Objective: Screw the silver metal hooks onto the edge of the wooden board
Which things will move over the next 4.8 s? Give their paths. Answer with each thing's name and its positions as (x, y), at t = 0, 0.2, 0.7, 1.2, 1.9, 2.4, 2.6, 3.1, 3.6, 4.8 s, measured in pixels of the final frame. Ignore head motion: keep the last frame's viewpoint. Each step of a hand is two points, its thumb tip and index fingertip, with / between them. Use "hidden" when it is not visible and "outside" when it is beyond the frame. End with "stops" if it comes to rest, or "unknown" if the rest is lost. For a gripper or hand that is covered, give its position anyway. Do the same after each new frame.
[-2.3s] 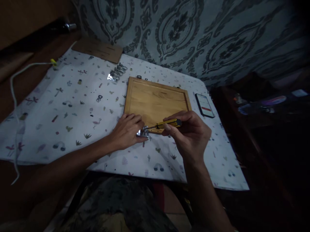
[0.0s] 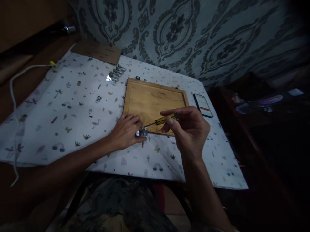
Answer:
right hand: (163, 116)/(170, 115) (172, 117)/(178, 115) (169, 118)/(174, 117) (163, 119)/(170, 118) (166, 122)/(166, 114) (160, 122)/(163, 115) (158, 121)/(163, 118) (168, 120)/(174, 119) (164, 117)/(169, 118) (158, 119)/(158, 118)

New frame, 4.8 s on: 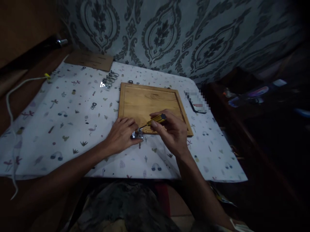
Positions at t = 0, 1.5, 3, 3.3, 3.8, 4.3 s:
yellow and black screwdriver: (153, 121) (157, 122) (149, 127) (157, 122) (156, 122) (152, 122)
right hand: (149, 120)/(150, 119) (155, 118)/(160, 119) (147, 125)/(148, 123) (157, 119)/(160, 118) (158, 117)/(160, 118) (149, 120)/(149, 112)

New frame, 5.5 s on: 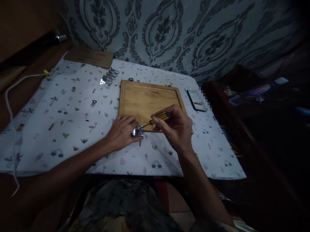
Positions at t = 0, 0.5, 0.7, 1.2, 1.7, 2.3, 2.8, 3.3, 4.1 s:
right hand: (149, 118)/(157, 117) (150, 118)/(154, 114) (151, 117)/(156, 115) (158, 113)/(160, 110) (152, 114)/(162, 112) (155, 112)/(162, 108) (155, 114)/(156, 109) (145, 114)/(154, 113) (161, 114)/(163, 111)

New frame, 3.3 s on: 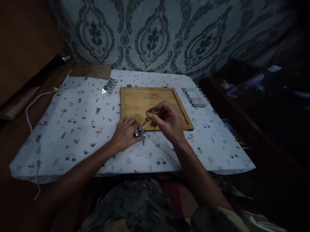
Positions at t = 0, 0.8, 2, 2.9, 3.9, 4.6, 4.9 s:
right hand: (144, 114)/(152, 113) (157, 113)/(159, 111) (154, 114)/(156, 113) (147, 114)/(158, 116) (148, 115)/(156, 119) (147, 115)/(155, 118) (147, 113)/(155, 117)

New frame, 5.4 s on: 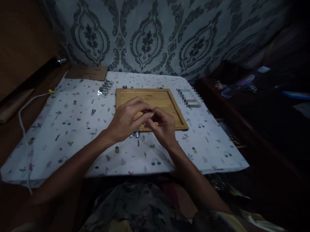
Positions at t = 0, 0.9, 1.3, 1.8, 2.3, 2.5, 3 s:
left hand: (152, 112)/(155, 111) (148, 109)/(148, 108) (148, 109)/(149, 109) (148, 110)/(148, 109) (150, 110)/(149, 110) (150, 111)/(150, 109) (150, 112)/(152, 109)
right hand: (144, 117)/(147, 119) (138, 136)/(139, 140) (137, 136)/(139, 141) stops

